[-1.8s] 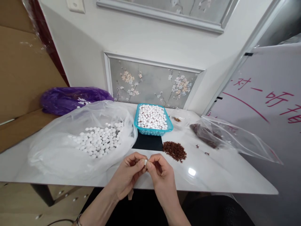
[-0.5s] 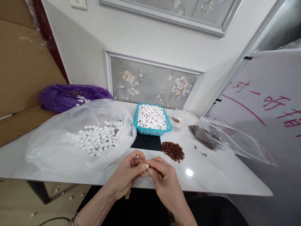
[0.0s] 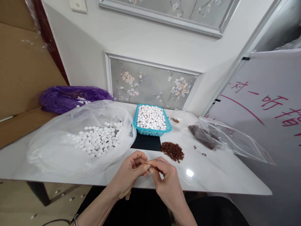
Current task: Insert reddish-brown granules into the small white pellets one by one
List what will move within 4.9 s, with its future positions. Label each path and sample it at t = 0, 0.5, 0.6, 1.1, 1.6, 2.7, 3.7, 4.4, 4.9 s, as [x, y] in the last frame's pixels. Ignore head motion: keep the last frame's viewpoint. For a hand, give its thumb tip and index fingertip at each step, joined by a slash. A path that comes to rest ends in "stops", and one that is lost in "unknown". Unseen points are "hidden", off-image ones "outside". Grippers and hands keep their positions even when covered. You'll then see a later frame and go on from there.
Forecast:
small white pellet: [150, 166] [146, 164] [147, 165] [149, 165] [157, 126] hidden hidden hidden hidden
reddish-brown granule: hidden hidden hidden hidden hidden hidden [159, 154] [147, 162] [147, 162]
left hand: [150, 165]/[147, 162] [146, 161]/[145, 158] [147, 163]/[145, 159] [149, 164]/[147, 161] [112, 156]/[116, 151] [107, 142]/[108, 145] [142, 157]/[145, 154] [144, 157]/[146, 162] [144, 159]/[144, 162]
right hand: [151, 167]/[142, 165] [149, 168]/[142, 159] [149, 168]/[142, 159] [150, 168]/[142, 165] [157, 125]/[158, 126] [164, 150]/[160, 152] [163, 158]/[159, 156] [150, 161]/[149, 165] [150, 161]/[148, 166]

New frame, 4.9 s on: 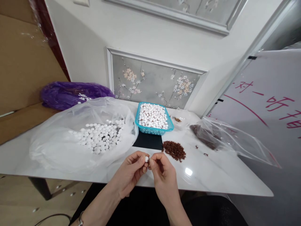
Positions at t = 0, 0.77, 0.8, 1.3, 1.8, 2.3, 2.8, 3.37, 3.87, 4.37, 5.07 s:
small white pellet: [147, 159] [150, 158] [150, 158] [150, 162] [152, 163] [151, 162] [163, 126] hidden hidden hidden hidden
translucent plastic bag of white pellets: [86, 135] [86, 135] [86, 135] [86, 135] [86, 135] [86, 135] [86, 135] [82, 139] [93, 143] [95, 140] [94, 140]
left hand: [146, 157]/[147, 160] [149, 158]/[149, 160] [149, 158]/[149, 160] [151, 159]/[148, 154] [153, 163]/[149, 155] [151, 159]/[149, 155] [136, 162]/[138, 155] [89, 155]/[95, 158] [97, 152]/[102, 149] [88, 112]/[89, 107] [87, 116]/[101, 113]
right hand: [152, 160]/[151, 165] [152, 160]/[153, 162] [152, 159]/[153, 161] [153, 164]/[145, 158] [154, 163]/[145, 161] [155, 164]/[146, 156] [161, 128]/[162, 126] [114, 170]/[104, 160] [128, 168]/[121, 167] [128, 168]/[122, 169] [127, 159]/[123, 162]

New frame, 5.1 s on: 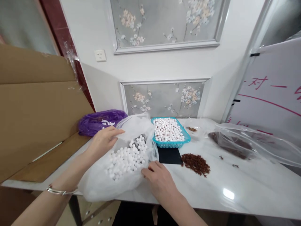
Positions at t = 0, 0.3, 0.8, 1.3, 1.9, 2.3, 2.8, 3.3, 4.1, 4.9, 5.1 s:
translucent plastic bag of white pellets: [120, 158] [119, 164] [118, 160] [122, 157] [120, 154] [120, 154] [118, 152] [116, 152] stops
left hand: [114, 139]/[123, 135] [116, 139]/[126, 135] [111, 135]/[117, 130] [114, 145]/[112, 132] [128, 179]/[132, 178] [124, 184]/[130, 174] [105, 183]/[115, 185] [118, 183]/[129, 178] [120, 173]/[127, 169] [121, 174]/[121, 168] [120, 180]/[119, 169]
right hand: [149, 175]/[146, 178] [149, 174]/[146, 178] [149, 172]/[147, 176] [150, 176]/[146, 176] [153, 175]/[148, 173] [152, 184]/[144, 178] [138, 182]/[130, 176] [141, 182]/[135, 179] [147, 188]/[139, 183] [142, 159]/[135, 152] [142, 163]/[137, 157]

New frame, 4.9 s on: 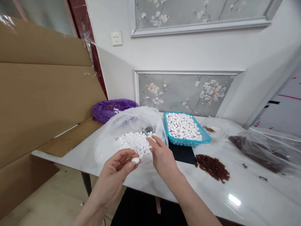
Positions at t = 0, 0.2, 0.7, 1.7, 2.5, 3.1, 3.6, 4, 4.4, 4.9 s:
small white pellet: [135, 161] [133, 164] [132, 163] [121, 153] [126, 153] [186, 172] [187, 165] [190, 168] [188, 165] [192, 168]
reddish-brown granule: hidden hidden hidden hidden hidden hidden [223, 173] [219, 167] [200, 163] [197, 168]
left hand: [135, 162]/[134, 156] [134, 167]/[133, 156] [132, 167]/[136, 159] [118, 157]/[122, 148] [126, 158]/[128, 149] [183, 165]/[187, 173] [186, 165]/[187, 163] [187, 171]/[187, 164] [186, 163]/[189, 167] [189, 164]/[193, 172]
right hand: [154, 150]/[147, 142] [154, 154]/[149, 147] [167, 173]/[161, 166] [168, 176]/[162, 171] [168, 176]/[161, 171] [218, 176]/[211, 170] [228, 176]/[224, 177] [223, 170]/[219, 168] [204, 164]/[202, 165] [200, 167]/[200, 173]

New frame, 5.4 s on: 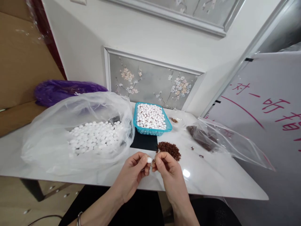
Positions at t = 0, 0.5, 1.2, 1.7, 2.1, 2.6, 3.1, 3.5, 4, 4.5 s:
small white pellet: [150, 160] [149, 161] [149, 161] [149, 161] [150, 161] [152, 166] [153, 166] [150, 162] hidden hidden
left hand: [148, 156]/[149, 165] [148, 157]/[149, 165] [148, 158]/[148, 166] [148, 157]/[148, 165] [148, 157]/[148, 166] [152, 162]/[152, 168] [153, 164]/[154, 170] [150, 161]/[151, 162] [155, 128]/[155, 123] [106, 130]/[110, 126]
right hand: [158, 157]/[157, 165] [156, 158]/[156, 165] [153, 158]/[154, 165] [152, 157]/[155, 159] [155, 159]/[152, 159] [155, 166]/[153, 165] [155, 166]/[158, 164] [160, 163]/[159, 160] [160, 167]/[158, 168] [157, 172]/[154, 174]

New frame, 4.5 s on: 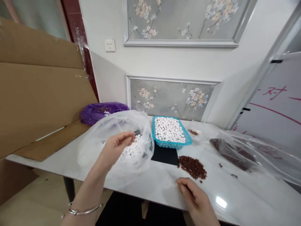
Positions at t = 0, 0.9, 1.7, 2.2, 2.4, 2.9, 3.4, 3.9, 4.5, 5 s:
small white pellet: hidden hidden [169, 171] [168, 173] [168, 173] [169, 173] [170, 172] [171, 176] [173, 177] [170, 172]
left hand: [134, 140]/[136, 138] [129, 142]/[130, 141] [168, 167]/[170, 173] [167, 168]/[168, 175] [167, 169]/[168, 175] [168, 172]/[167, 175] [170, 172]/[169, 174] [171, 174]/[167, 166] [175, 177]/[168, 168] [168, 167]/[167, 167]
right hand: [181, 184]/[178, 186] [205, 178]/[200, 177] [177, 172]/[176, 179] [174, 174]/[174, 181] [174, 174]/[173, 181] [173, 175]/[174, 180] [172, 172]/[173, 174] [173, 178]/[165, 171] [174, 180]/[168, 174] [179, 179]/[173, 169]

